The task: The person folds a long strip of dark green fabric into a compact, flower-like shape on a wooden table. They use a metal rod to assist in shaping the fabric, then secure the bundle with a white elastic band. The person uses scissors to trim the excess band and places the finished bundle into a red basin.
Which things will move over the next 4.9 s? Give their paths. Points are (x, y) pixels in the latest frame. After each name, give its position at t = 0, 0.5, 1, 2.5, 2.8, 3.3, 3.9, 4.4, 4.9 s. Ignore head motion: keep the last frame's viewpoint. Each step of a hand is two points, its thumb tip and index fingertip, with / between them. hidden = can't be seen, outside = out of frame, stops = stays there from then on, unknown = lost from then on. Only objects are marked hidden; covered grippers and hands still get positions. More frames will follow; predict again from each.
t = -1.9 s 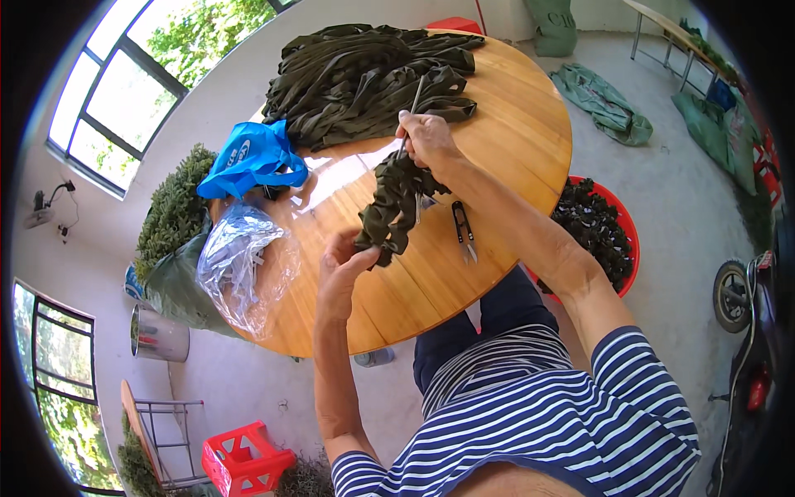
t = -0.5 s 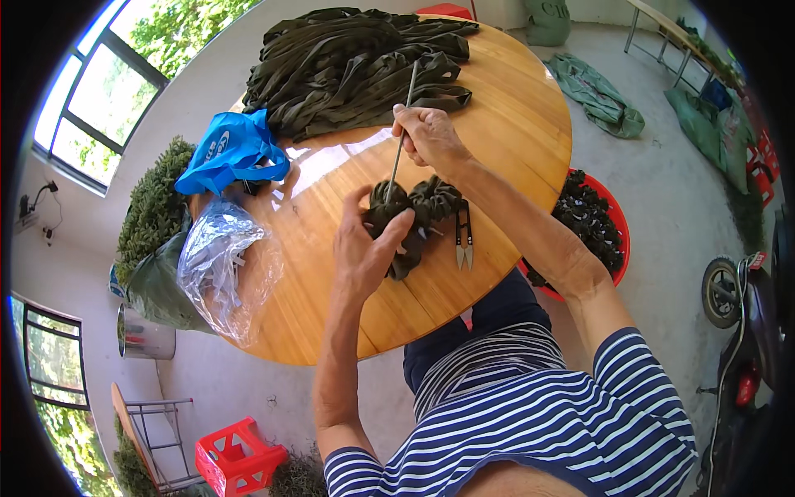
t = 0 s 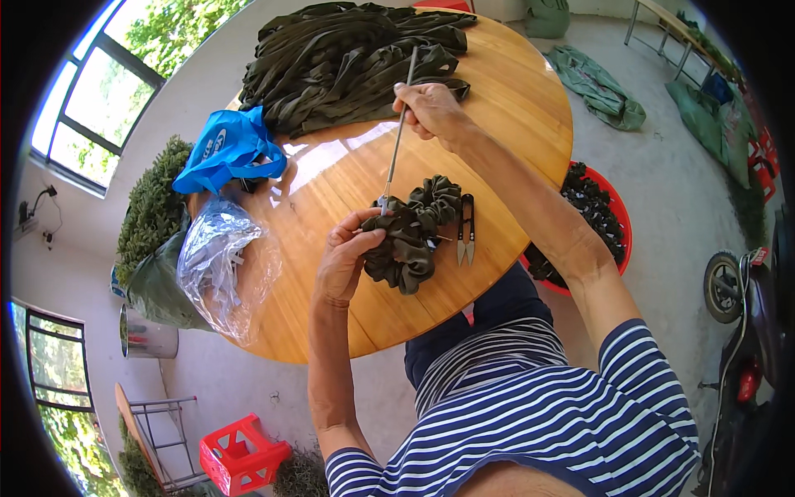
thin metal rod: (401, 127) (350, 192) (357, 192) (432, 179) (433, 193) (386, 230) (396, 181) (403, 148) (387, 153)
dark green fabric scrunchie: (397, 246) (381, 263) (379, 276) (364, 254) (363, 259) (370, 261) (377, 262) (374, 269) (372, 278)
dark green fabric scrunchie: hidden (392, 216) (373, 188) (364, 181) stops
left hand: (378, 223)/(383, 212) (360, 225)/(368, 220) (357, 245)/(364, 246) (363, 241)/(366, 236) (360, 241)/(365, 239) (362, 238)/(368, 238) (365, 243)/(365, 241) (360, 243)/(365, 244) (363, 247)/(368, 248)
right hand: (396, 84)/(397, 110) (398, 232)/(384, 214) (392, 223)/(382, 207) (397, 215)/(387, 205) (397, 226)/(388, 216) (385, 235)/(391, 237) (370, 240)/(384, 239) (361, 174)/(378, 171) (391, 229)/(380, 222)

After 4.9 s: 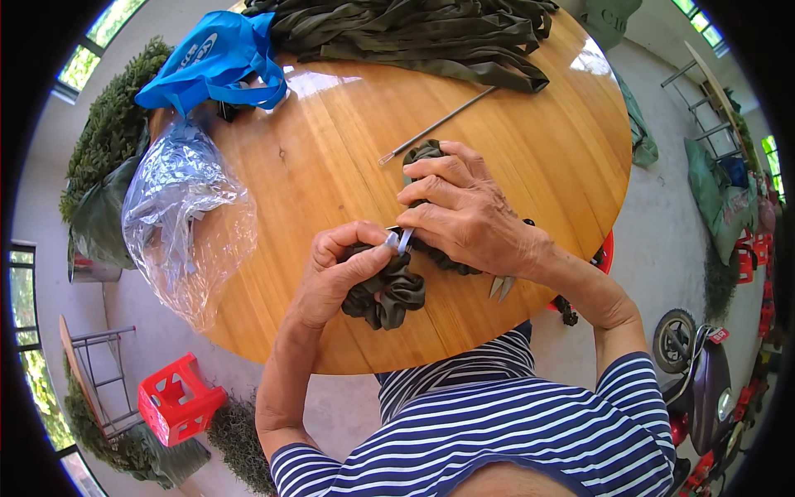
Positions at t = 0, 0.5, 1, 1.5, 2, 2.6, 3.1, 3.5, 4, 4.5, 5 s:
black thread snips: (503, 283) (503, 283) (503, 283) (503, 283) (503, 283) (503, 283) (514, 271) (529, 301) (460, 253) (444, 245) (491, 229)
dark green fabric scrunchie: (385, 291) (371, 301) (381, 289) (398, 292) (396, 305) (398, 305) (404, 306) (409, 307) (413, 306) stops
dark green fabric scrunchie: (424, 168) (442, 150) (426, 161) (427, 168) (425, 173) (432, 184) stops
left hand: (381, 247)/(386, 249) (388, 284)/(394, 284) (398, 259)/(402, 263) (411, 261)/(418, 263) (413, 275)/(415, 271) (413, 272)/(416, 270) (416, 277)/(419, 273) (420, 279)/(423, 273) (423, 278)/(425, 269) stops
right hand: (421, 230)/(411, 218) (439, 190)/(434, 184) (436, 209)/(427, 199) (430, 234)/(423, 226) (444, 217)/(438, 211) (512, 180)/(498, 160) (537, 283)/(536, 258) (547, 308)/(515, 304) (481, 245)/(475, 274) (462, 239)/(466, 268) (491, 210)/(488, 237)

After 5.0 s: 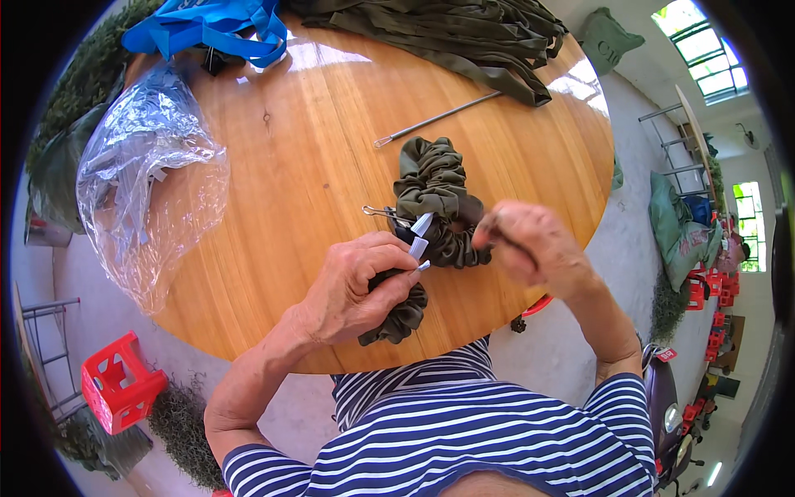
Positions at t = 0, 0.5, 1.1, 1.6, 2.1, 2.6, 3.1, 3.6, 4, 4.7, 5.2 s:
black thread snips: (491, 231) (488, 165) stops
dark green fabric scrunchie: (397, 309) (411, 288) (426, 299) (417, 288) (418, 301) (432, 315) (425, 314) (449, 321) (441, 316) (452, 332) (456, 326)
left hand: (413, 278)/(415, 272) (414, 269)/(422, 263) (413, 271)/(418, 267) (412, 235)/(423, 238) (429, 266)/(432, 245) (409, 279)/(409, 258) (424, 264)/(426, 263) (436, 291)/(435, 291) (435, 296)/(433, 275) (434, 295)/(436, 281) (448, 313)/(446, 286)
right hand: (494, 212)/(483, 239) (451, 248)/(443, 228) (448, 246)/(430, 238) (431, 247)/(426, 252) (439, 248)/(423, 262) (472, 221)/(444, 233) (445, 266)/(432, 239) (455, 273)/(453, 271) (449, 290)/(459, 278) (463, 295)/(463, 287) (466, 309)/(476, 298)

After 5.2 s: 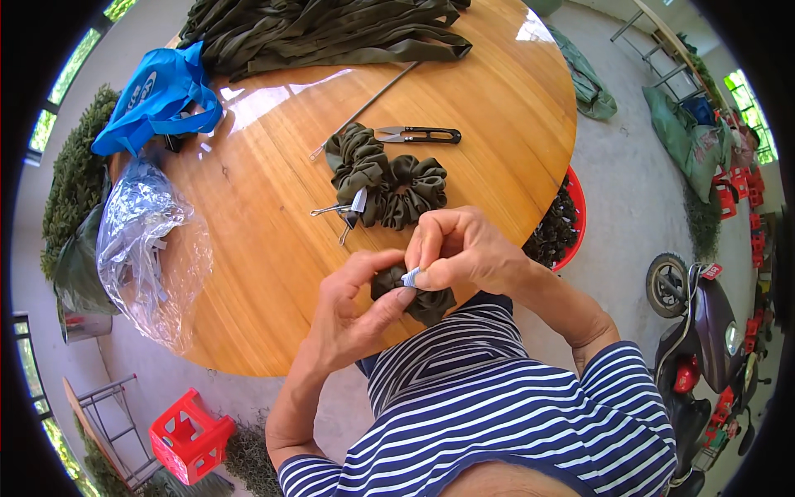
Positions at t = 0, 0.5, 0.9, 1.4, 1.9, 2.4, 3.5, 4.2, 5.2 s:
dark green fabric scrunchie: (419, 297) (396, 290) (410, 293) (368, 266) (564, 198) hidden hidden hidden hidden
dark green fabric scrunchie: (356, 162) (356, 162) (356, 162) (356, 162) (356, 162) (356, 162) (374, 210) (369, 243) (359, 311)
dark green fabric scrunchie: (411, 189) (411, 189) (411, 189) (411, 189) (411, 189) (411, 189) (423, 237) (402, 285) (346, 216)
left hand: (410, 287)/(402, 261) (405, 278)/(400, 273) (387, 267)/(391, 251) (291, 247)/(301, 245) (529, 314)/(528, 309) (391, 270)/(396, 262) (386, 230)/(368, 204) (337, 242)/(337, 227) (331, 284)/(333, 281)
right hand: (420, 278)/(427, 265) (402, 247)/(396, 237) (404, 259)/(407, 245) (419, 304)/(438, 298) (589, 200)/(586, 207) (561, 118)/(556, 112) (360, 198)/(377, 204) (389, 255)/(381, 200) (367, 243)/(359, 238)

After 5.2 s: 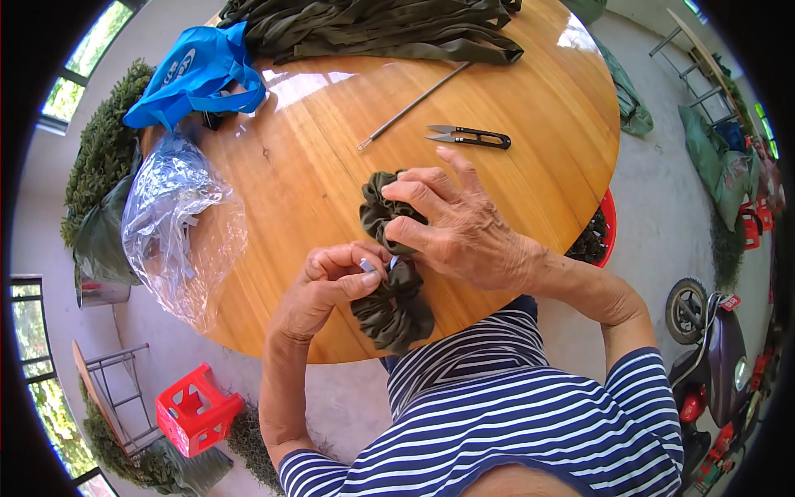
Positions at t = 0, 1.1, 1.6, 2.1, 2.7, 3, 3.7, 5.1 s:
black thread snips: (470, 137) (470, 137) (470, 137) (470, 137) (470, 137) (467, 138) (458, 249) (479, 158)
dark green fabric scrunchie: (394, 307) (388, 317) (403, 312) (400, 319) (409, 309) (411, 309) (414, 310) (421, 310)
dark green fabric scrunchie: (391, 211) (417, 194) (415, 191) (414, 195) (412, 193) (394, 206) stops
left hand: (370, 278)/(372, 275) (392, 283)/(391, 284) (394, 266)/(395, 268) (393, 263)/(395, 268) (401, 267)/(399, 271) (402, 268)/(400, 273) (405, 270)/(405, 274) (413, 275)/(413, 279)
right hand: (411, 240)/(404, 234) (434, 231)/(420, 210) (422, 246)/(416, 234) (436, 250)/(432, 247) (451, 232)/(439, 215) (472, 148)/(473, 122) (468, 250)/(474, 282) (476, 162)/(487, 178)

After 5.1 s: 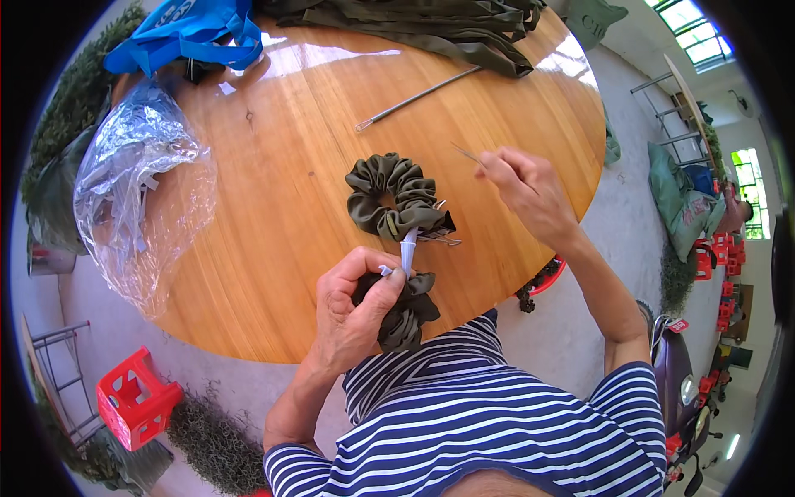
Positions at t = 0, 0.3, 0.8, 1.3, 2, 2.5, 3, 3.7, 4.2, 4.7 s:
black thread snips: (478, 162) (463, 167) stops
dark green fabric scrunchie: (401, 309) (410, 298) (444, 294) (450, 336) (424, 326) (427, 310) (437, 311) (442, 311) (435, 338) (505, 309)
left hand: (404, 272)/(401, 276) (401, 273)/(400, 273) (406, 264)/(410, 257) (442, 298)/(453, 279) (420, 294)/(422, 277) (419, 277)/(415, 257) (436, 297)/(432, 292) (436, 289)/(417, 256) (398, 284)/(401, 284) (499, 322)/(494, 309)
right hand: (478, 165)/(481, 182) (468, 232)/(463, 205) (447, 262)/(441, 256) (440, 282)/(432, 290) (440, 280)/(433, 288) (444, 268)/(435, 272) (445, 281)/(446, 279) (438, 260)/(451, 258) (437, 290)/(453, 289) (521, 301)/(525, 297)

